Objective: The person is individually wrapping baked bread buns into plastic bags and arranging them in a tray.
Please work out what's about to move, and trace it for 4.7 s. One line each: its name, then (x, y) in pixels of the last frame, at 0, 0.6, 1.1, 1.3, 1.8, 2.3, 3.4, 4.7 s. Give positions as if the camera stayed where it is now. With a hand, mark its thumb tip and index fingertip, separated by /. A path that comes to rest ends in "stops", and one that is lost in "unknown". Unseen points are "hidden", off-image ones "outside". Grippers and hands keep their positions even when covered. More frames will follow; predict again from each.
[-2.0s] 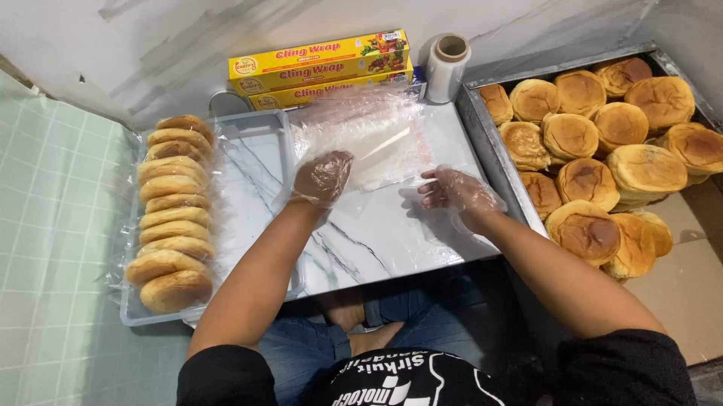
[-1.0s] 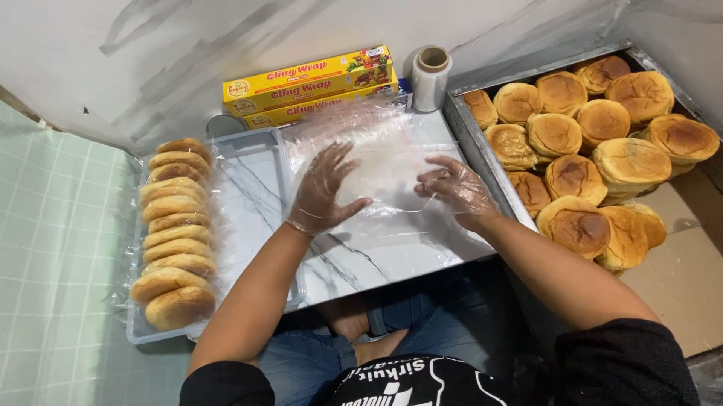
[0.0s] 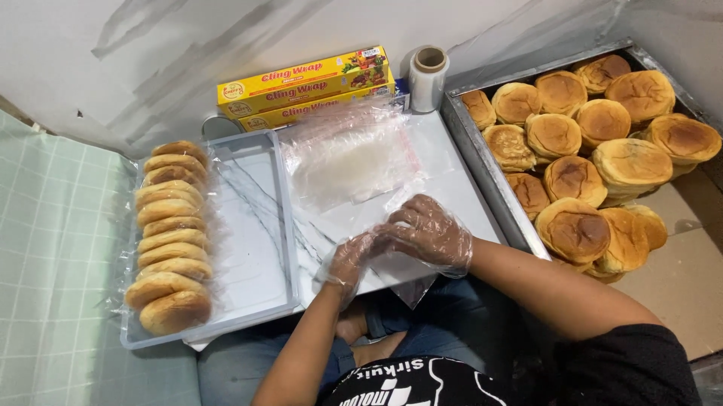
golden bread bun: (624, 239) (624, 239) (624, 239) (624, 239) (624, 239) (624, 239) (397, 258) (420, 273)
clear plastic bag: (395, 250) (393, 246) (393, 248) (387, 241) (380, 225) (381, 231) (384, 237) (414, 269)
left hand: (369, 245)/(376, 238) (381, 241)/(393, 231) (418, 281)/(426, 272) (397, 263)/(400, 248) (353, 250)/(361, 231) (351, 255)/(356, 233) (363, 252)/(368, 232) (393, 230)/(404, 212)
right hand: (382, 246)/(383, 231) (388, 255)/(386, 250) (379, 259)/(359, 239) (381, 268)/(364, 260) (460, 216)/(449, 201) (670, 195)/(651, 216) (419, 271)/(402, 261) (407, 248)/(398, 234)

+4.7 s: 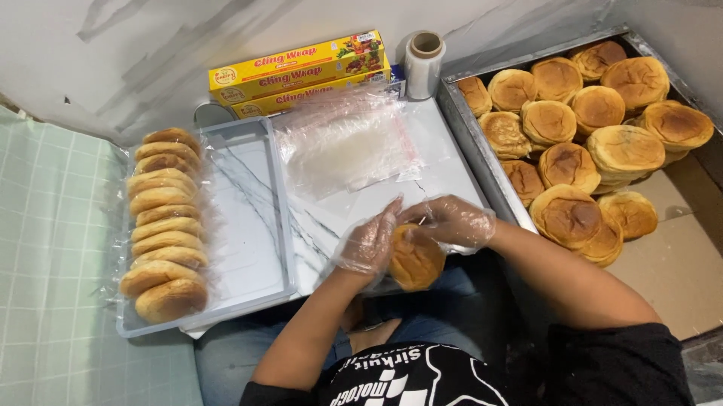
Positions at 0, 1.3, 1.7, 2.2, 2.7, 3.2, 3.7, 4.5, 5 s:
golden bread bun: (416, 257) (389, 197) (389, 213) (387, 243) (380, 246) (377, 255) (355, 233) (368, 230) (386, 244)
clear plastic bag: (409, 254) (383, 209) (390, 224) (398, 251) (396, 253) (391, 258) (370, 227) (371, 223) (383, 232)
left hand: (388, 216)/(399, 197) (436, 244)/(444, 206) (353, 236)/(304, 200) (379, 242)/(376, 224) (369, 236)/(371, 219) (369, 243)/(381, 233) (325, 222)/(342, 214) (325, 234)/(328, 209) (362, 230)/(355, 223)
right hand: (403, 233)/(393, 220) (411, 209)/(393, 191) (416, 185)/(395, 181) (393, 218)/(382, 202) (405, 233)/(394, 207) (401, 236)/(395, 219) (440, 170)/(430, 152) (393, 209)/(376, 201) (381, 216)/(375, 215)

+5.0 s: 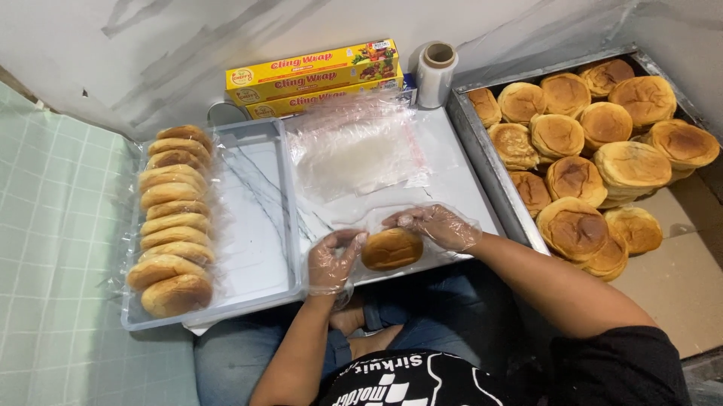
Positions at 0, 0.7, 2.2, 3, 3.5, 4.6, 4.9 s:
golden bread bun: (392, 248) (377, 226) (373, 224) (366, 220) (374, 226) (380, 233) (378, 234)
clear plastic bag: (390, 237) (378, 230) (377, 228) (371, 226) (376, 229) stops
left hand: (368, 234)/(361, 226) (365, 266)/(362, 261) (346, 246)/(354, 253) (337, 251)/(343, 256) (346, 246)/(352, 252) (354, 256)/(352, 262) (357, 256)/(356, 263)
right hand: (389, 221)/(382, 220) (411, 238)/(402, 236) (411, 225)/(407, 212) (405, 216)/(400, 203) (411, 232)/(400, 219) (416, 222)/(415, 214) (419, 188)/(420, 169)

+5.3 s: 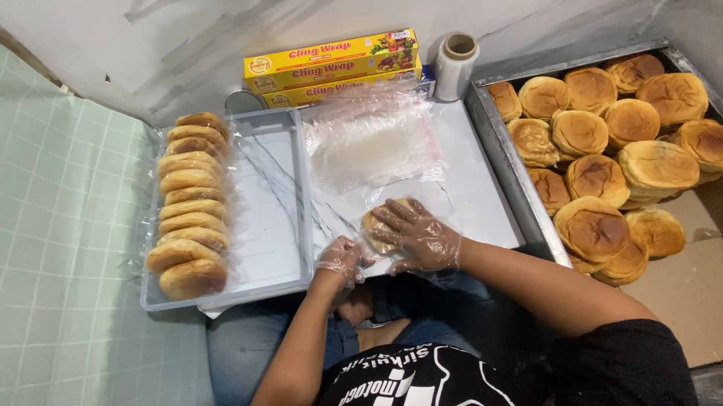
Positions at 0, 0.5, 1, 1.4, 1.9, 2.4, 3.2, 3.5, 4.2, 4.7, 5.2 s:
golden bread bun: (390, 227) (400, 224) (386, 278) (221, 341) (159, 308) (169, 296) (171, 291) (173, 289) (160, 289) (153, 293) (153, 293)
clear plastic bag: (390, 228) (400, 222) (385, 274) (214, 346) (153, 312) (166, 297) (168, 291) (171, 288) (157, 289) (148, 294) (148, 294)
left hand: (361, 249)/(361, 252) (369, 251)/(337, 221) (391, 277)/(386, 267) (288, 327)/(285, 295) (196, 303)/(186, 293) (213, 290)/(197, 270) (215, 291)/(189, 239) (218, 269)/(182, 225) (190, 299)/(116, 240) (196, 277)/(149, 238) (198, 155)/(179, 130)
right hand: (390, 272)/(368, 231) (410, 236)/(400, 223) (392, 286)/(383, 282) (411, 261)/(380, 262) (410, 226)/(394, 223) (409, 227)/(395, 223) (405, 231)/(392, 225) stops

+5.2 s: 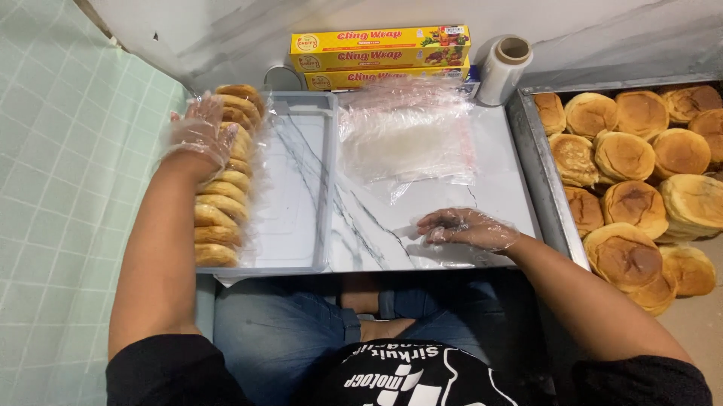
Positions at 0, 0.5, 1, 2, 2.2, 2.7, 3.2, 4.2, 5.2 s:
left hand: (234, 127)/(218, 100) (244, 134)/(231, 112) (294, 174)/(304, 141) (267, 165)/(269, 148) (282, 220)/(288, 200) (258, 225)/(262, 205) (268, 194)/(264, 175) (296, 258)/(301, 235) (394, 176)/(387, 171)
right hand: (432, 236)/(419, 223) (432, 237)/(419, 223) (433, 237)/(419, 224) (401, 270)/(387, 245) (355, 299)/(331, 259) (319, 278)/(321, 266) (319, 277)/(320, 265) (430, 208)/(428, 196) (441, 201)/(441, 195)

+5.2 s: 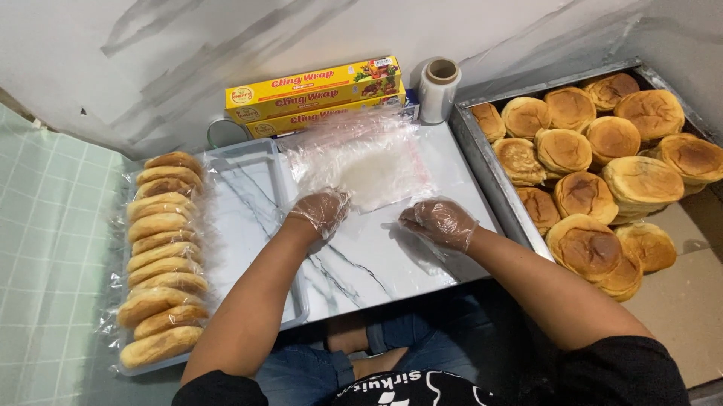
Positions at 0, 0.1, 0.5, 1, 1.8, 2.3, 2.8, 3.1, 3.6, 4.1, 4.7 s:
clear plastic bag: (375, 175) (375, 175) (375, 178) (376, 191) (386, 211) (390, 213) (388, 212) (385, 205) (398, 217) (387, 218) (387, 225)
left hand: (352, 209)/(346, 204) (351, 204)/(345, 204) (346, 193)/(344, 188) (342, 181)/(340, 178) (367, 230)/(364, 227) (365, 236)/(364, 235) (364, 227)/(364, 225) (353, 199)/(347, 192) (402, 234)/(407, 204) (377, 201)/(380, 193) (393, 237)/(405, 225)
right hand: (403, 225)/(403, 218) (403, 224)/(403, 218) (410, 204)/(410, 202) (423, 192)/(416, 164) (419, 195)/(416, 181) (422, 194)/(422, 179) (428, 187)/(421, 163) (432, 183)/(429, 162) (427, 194)/(421, 180) (396, 231)/(420, 194) (389, 231)/(376, 216)

